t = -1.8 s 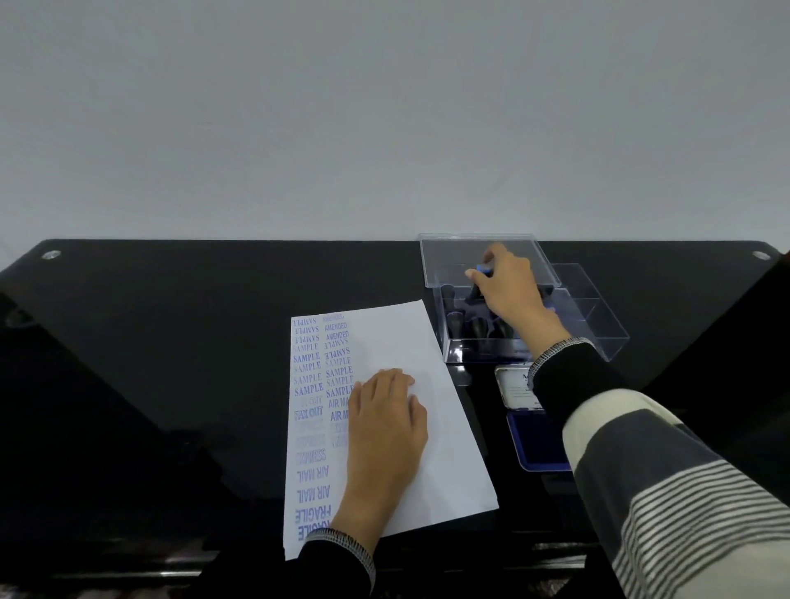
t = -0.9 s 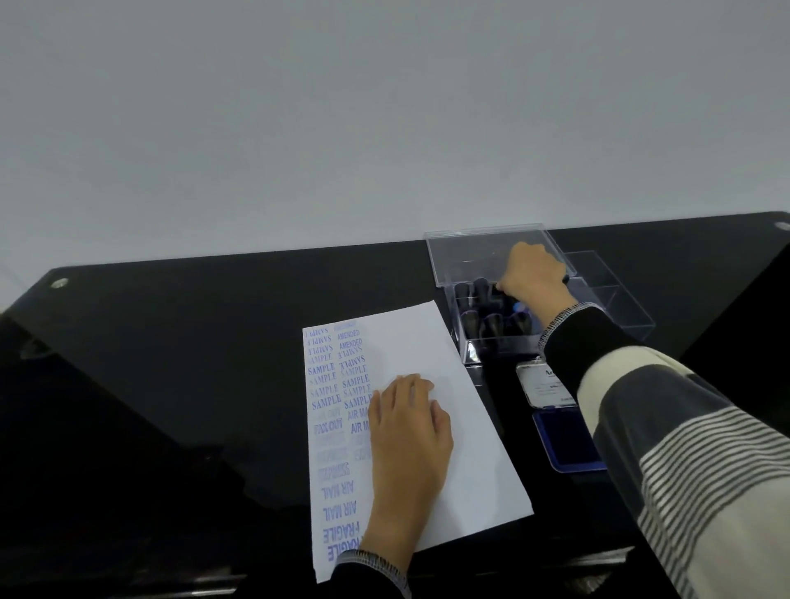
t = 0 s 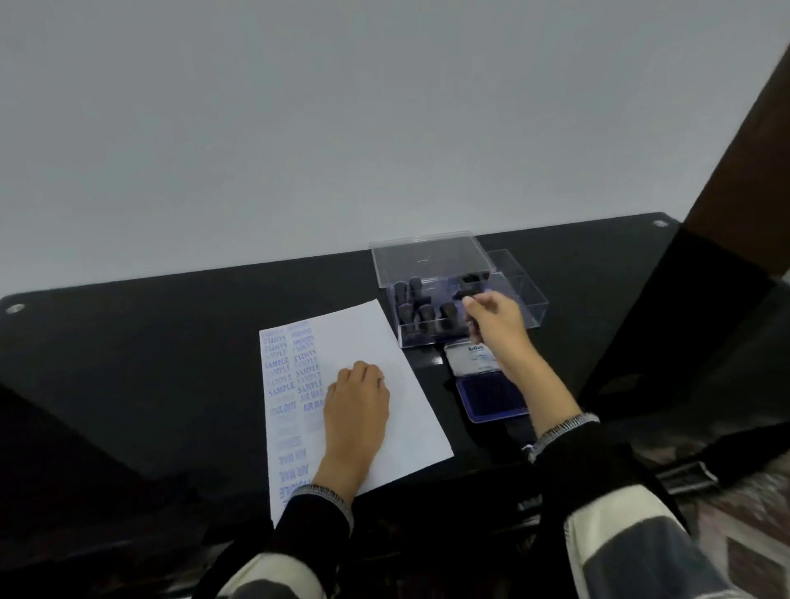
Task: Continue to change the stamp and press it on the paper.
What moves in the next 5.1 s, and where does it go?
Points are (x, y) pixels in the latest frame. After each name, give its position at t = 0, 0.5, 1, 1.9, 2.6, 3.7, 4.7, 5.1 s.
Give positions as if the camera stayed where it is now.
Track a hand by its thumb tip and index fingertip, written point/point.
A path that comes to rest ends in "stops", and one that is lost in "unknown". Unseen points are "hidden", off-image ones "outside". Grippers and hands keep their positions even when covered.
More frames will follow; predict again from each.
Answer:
black rubber stamp with blue cap: (473, 300) (533, 378) (525, 375) (508, 366) (522, 371) (490, 369) (488, 362) (360, 380)
left hand: (375, 383)/(378, 383) (488, 425)/(458, 371) (487, 423)/(458, 368) (486, 422)/(458, 368) (487, 421)/(458, 368) (275, 392)/(276, 377) (279, 399)/(273, 379) (282, 399)/(278, 377)
right hand: (466, 300)/(466, 307) (532, 385)/(536, 375) (534, 386)/(530, 380) (519, 369)/(507, 361) (531, 382)/(524, 372) (489, 361)/(495, 368) (485, 355)/(492, 358) (353, 384)/(357, 382)

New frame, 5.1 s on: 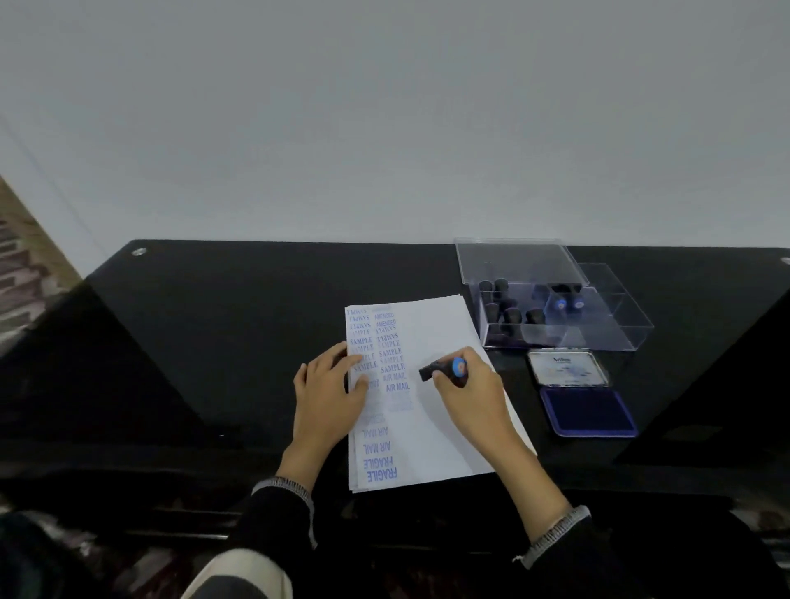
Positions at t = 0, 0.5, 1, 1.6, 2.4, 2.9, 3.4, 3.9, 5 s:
black rubber stamp with blue cap: (446, 368) (409, 403) (405, 406) (400, 404) (400, 405) (401, 405) (401, 402) (471, 383) (643, 406)
left hand: (364, 373)/(360, 352) (371, 376)/(366, 351) (378, 412)/(364, 357) (383, 407)/(362, 356) (348, 370)/(337, 352) (352, 372)/(342, 355) (353, 372)/(344, 354) (354, 371)/(345, 355) (528, 409)/(521, 385)
right hand: (438, 371)/(443, 370) (399, 405)/(412, 405) (397, 408)/(409, 408) (394, 405)/(402, 402) (393, 403)/(401, 399) (393, 403)/(400, 396) (393, 402)/(401, 400) (463, 375)/(466, 385) (624, 390)/(629, 400)

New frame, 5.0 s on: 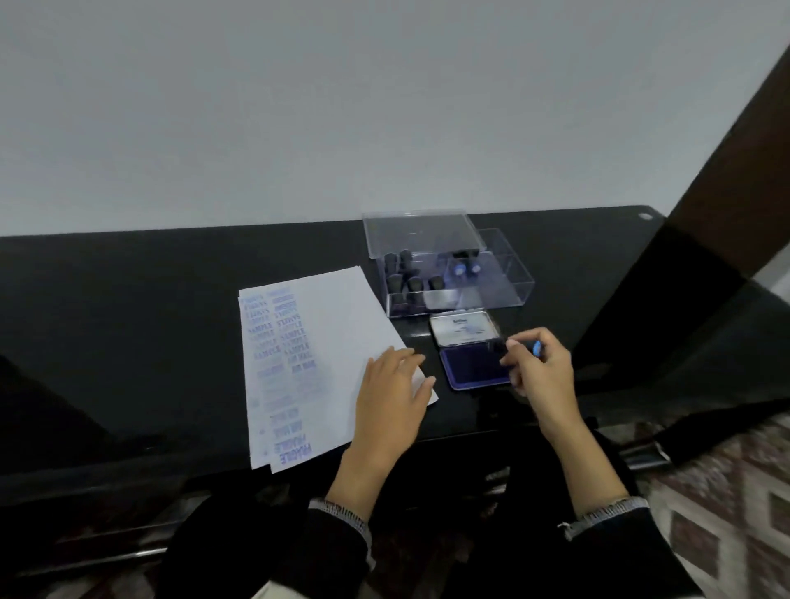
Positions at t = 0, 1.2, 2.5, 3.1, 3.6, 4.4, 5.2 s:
black rubber stamp with blue cap: (523, 353) (469, 351) (453, 353) (460, 350) (458, 349) (457, 349) (457, 335)
left hand: (428, 370)/(423, 349) (437, 362)/(433, 341) (277, 349)/(277, 336) (271, 350)/(262, 333) (265, 345)/(244, 326) (264, 338)/(252, 322) (262, 335)/(250, 321)
right hand: (509, 341)/(512, 349) (459, 327)/(472, 350) (465, 357)/(463, 361) (468, 338)/(470, 353) (468, 336)/(471, 351) (462, 328)/(466, 341) (448, 326)/(451, 334)

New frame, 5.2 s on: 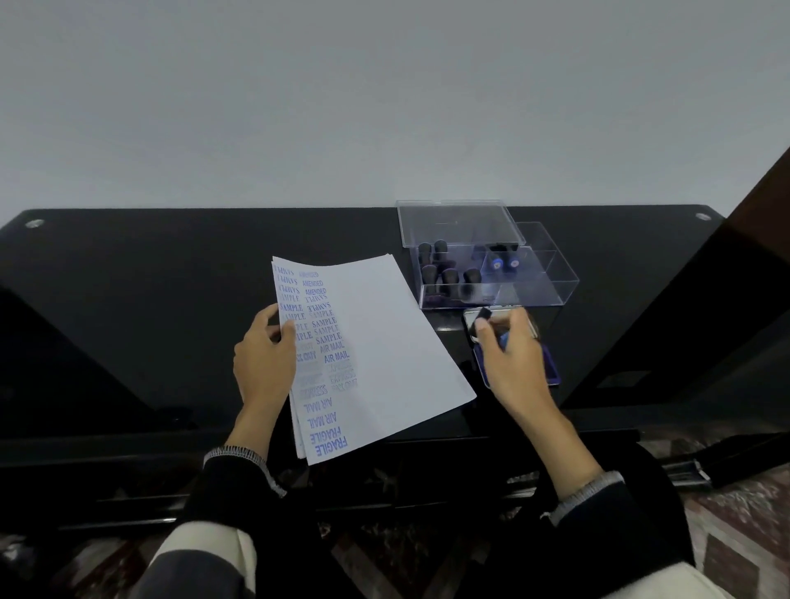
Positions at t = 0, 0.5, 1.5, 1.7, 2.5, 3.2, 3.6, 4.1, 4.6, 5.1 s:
black rubber stamp with blue cap: (492, 331) (416, 347) (345, 351) (348, 349) (374, 333) (392, 325) (514, 321) (527, 350) (502, 354) (491, 351)
stack of white paper with blue stamp marks: (363, 347) (346, 325) stops
left hand: (291, 318)/(280, 304) (279, 296)/(270, 283) (293, 342)/(282, 315) (294, 343)/(282, 316) (294, 342)/(282, 316) (296, 345)/(286, 321) (385, 339)/(393, 321) (494, 379)/(478, 327) (495, 382)/(478, 329) (494, 390)/(472, 326)
right hand: (484, 321)/(486, 329) (407, 355)/(405, 345) (329, 345)/(351, 349) (332, 342)/(352, 346) (368, 318)/(374, 335) (388, 309)/(392, 333) (504, 318)/(505, 311) (519, 354)/(521, 346) (507, 364)/(499, 356) (501, 360)/(492, 349)

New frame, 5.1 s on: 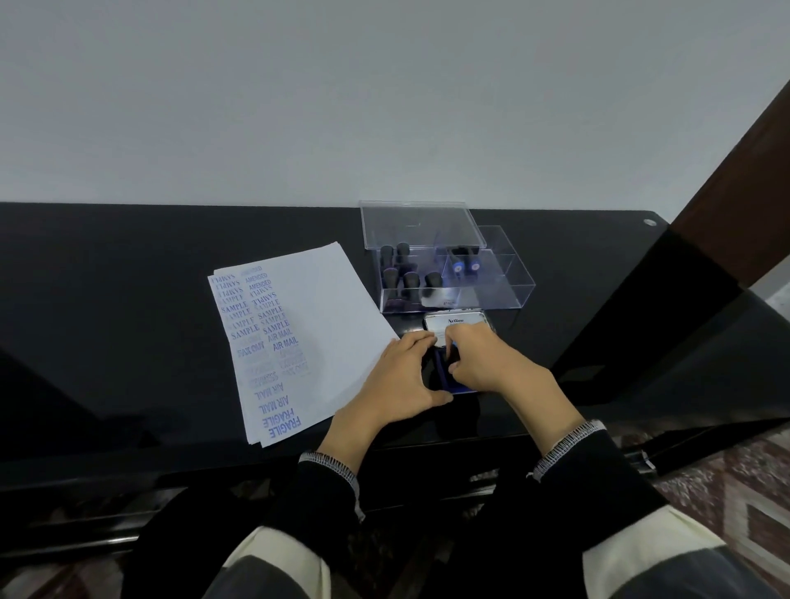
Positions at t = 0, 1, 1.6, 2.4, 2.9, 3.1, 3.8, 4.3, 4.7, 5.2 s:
black rubber stamp with blue cap: (451, 356) (451, 353) (458, 346) (411, 345) (312, 361) (304, 370) stops
left hand: (452, 394)/(432, 331) (251, 343)/(255, 320) (259, 342)/(261, 322) (257, 350)/(268, 337) (269, 361)/(270, 333) (270, 361)/(270, 332) (273, 359)/(269, 331) (286, 385)/(278, 328) (220, 344)/(224, 324) (241, 347)/(225, 334)
right hand: (460, 365)/(451, 354) (461, 372)/(454, 359) (462, 361)/(455, 357) (410, 351)/(406, 346) (302, 358)/(312, 364) (295, 370)/(307, 376) (289, 376)/(306, 378) stops

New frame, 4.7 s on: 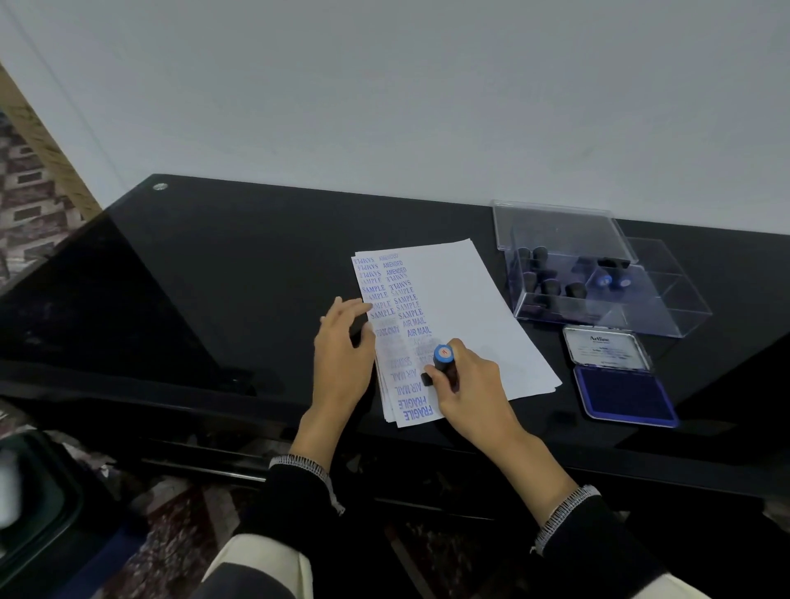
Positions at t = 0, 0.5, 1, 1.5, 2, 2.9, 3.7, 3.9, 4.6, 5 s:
black rubber stamp with blue cap: (441, 364) (441, 364) (441, 363) (441, 364) (440, 362) (442, 365) (521, 334) (533, 337) (612, 326) (642, 290)
left hand: (366, 322)/(371, 304) (382, 328)/(366, 314) (386, 332)/(366, 313) (385, 332)/(365, 313) (385, 332)/(366, 313) (384, 333)/(366, 314) (385, 332)/(366, 316) (385, 331)/(366, 314) (493, 305)/(494, 285) (523, 308)/(516, 280)
right hand: (427, 366)/(442, 368) (429, 364)/(444, 369) (427, 363)/(441, 366) (427, 364)/(443, 368) (428, 362)/(442, 364) (427, 366)/(442, 368) (508, 329)/(505, 337) (520, 332)/(517, 337) (595, 323)/(601, 313) (630, 287)/(643, 287)

